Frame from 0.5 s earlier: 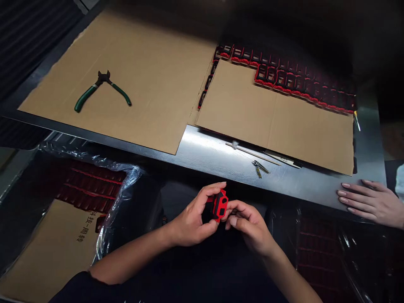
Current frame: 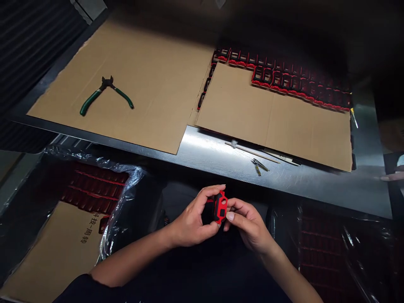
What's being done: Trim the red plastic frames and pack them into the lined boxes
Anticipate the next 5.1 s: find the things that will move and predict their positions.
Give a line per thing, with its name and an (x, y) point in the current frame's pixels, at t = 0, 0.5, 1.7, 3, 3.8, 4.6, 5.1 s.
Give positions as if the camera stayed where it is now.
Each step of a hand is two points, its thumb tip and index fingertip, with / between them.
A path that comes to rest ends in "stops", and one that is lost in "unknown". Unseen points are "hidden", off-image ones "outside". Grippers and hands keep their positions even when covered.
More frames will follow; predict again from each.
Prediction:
red and black plastic frame: (220, 208) (222, 210) (221, 209) (223, 219) (222, 217) (221, 218) (214, 217)
left hand: (216, 221)/(221, 192) (213, 224)/(223, 193) (223, 228)/(224, 198) (218, 227)/(222, 199) (223, 233)/(213, 183) (222, 242)/(207, 187) (217, 236)/(216, 198)
right hand: (227, 214)/(219, 211) (222, 216)/(219, 217) (227, 213)/(218, 209) (230, 218)/(227, 219) (228, 212)/(221, 212) (229, 214)/(223, 214) (231, 216)/(223, 214)

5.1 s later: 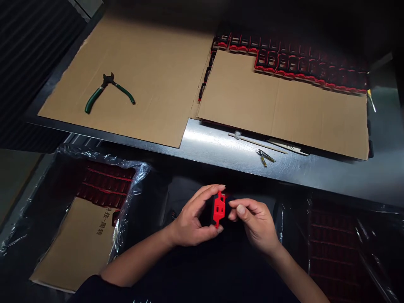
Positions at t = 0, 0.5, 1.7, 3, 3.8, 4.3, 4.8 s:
red and black plastic frame: (219, 209) (217, 213) (209, 207) (226, 228) (225, 229) (204, 216) (215, 219)
metal nail clipper: (264, 157) (264, 157) (264, 157) (240, 239) (238, 243) (261, 162) (259, 162)
left hand: (222, 227)/(220, 189) (223, 237)/(214, 198) (216, 226)/(211, 190) (230, 255)/(228, 206) (228, 258)/(228, 205) (209, 240)/(203, 197) (217, 244)/(211, 203)
right hand: (235, 207)/(228, 206) (224, 213)/(219, 209) (250, 183)/(250, 175) (239, 246)/(233, 245) (237, 249)/(228, 248) (259, 165)/(265, 157) (226, 228)/(214, 217)

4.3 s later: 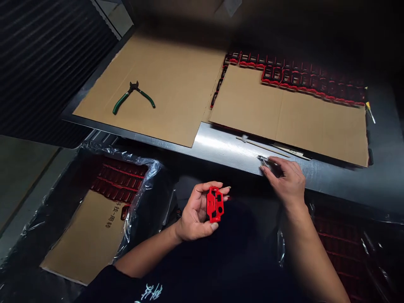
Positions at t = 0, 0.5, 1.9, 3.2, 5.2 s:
red and black plastic frame: (215, 205) (223, 209) (221, 211) (222, 210) hidden
left hand: (218, 226)/(214, 188) (225, 232)/(220, 194) (225, 233)/(222, 191) (226, 230)/(224, 191) unknown
right hand: (263, 165)/(270, 159) (234, 216)/(223, 208) (226, 217)/(224, 204) (225, 220)/(224, 202) outside

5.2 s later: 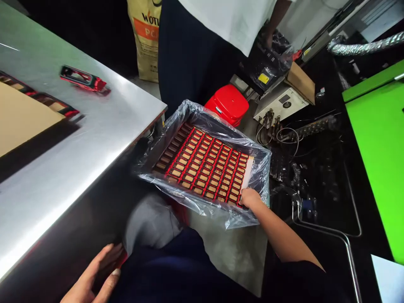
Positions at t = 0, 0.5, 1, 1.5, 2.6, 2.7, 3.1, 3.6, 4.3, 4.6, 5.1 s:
red and black plastic frame: (83, 80) (83, 80) (83, 80) hidden outside outside outside outside outside outside outside
right hand: (239, 199)/(241, 195) (237, 201)/(239, 197) (179, 178)/(179, 184) unknown

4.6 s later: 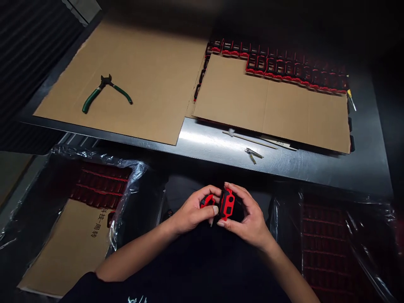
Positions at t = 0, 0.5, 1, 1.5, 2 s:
left hand: (224, 210)/(223, 199) (222, 217)/(223, 200) (220, 215)/(224, 199) (217, 211)/(222, 200) (227, 226)/(220, 185)
right hand: (217, 222)/(228, 186) (242, 210)/(233, 201) (231, 213)/(226, 208) (228, 218)/(224, 217) (225, 221)/(219, 218)

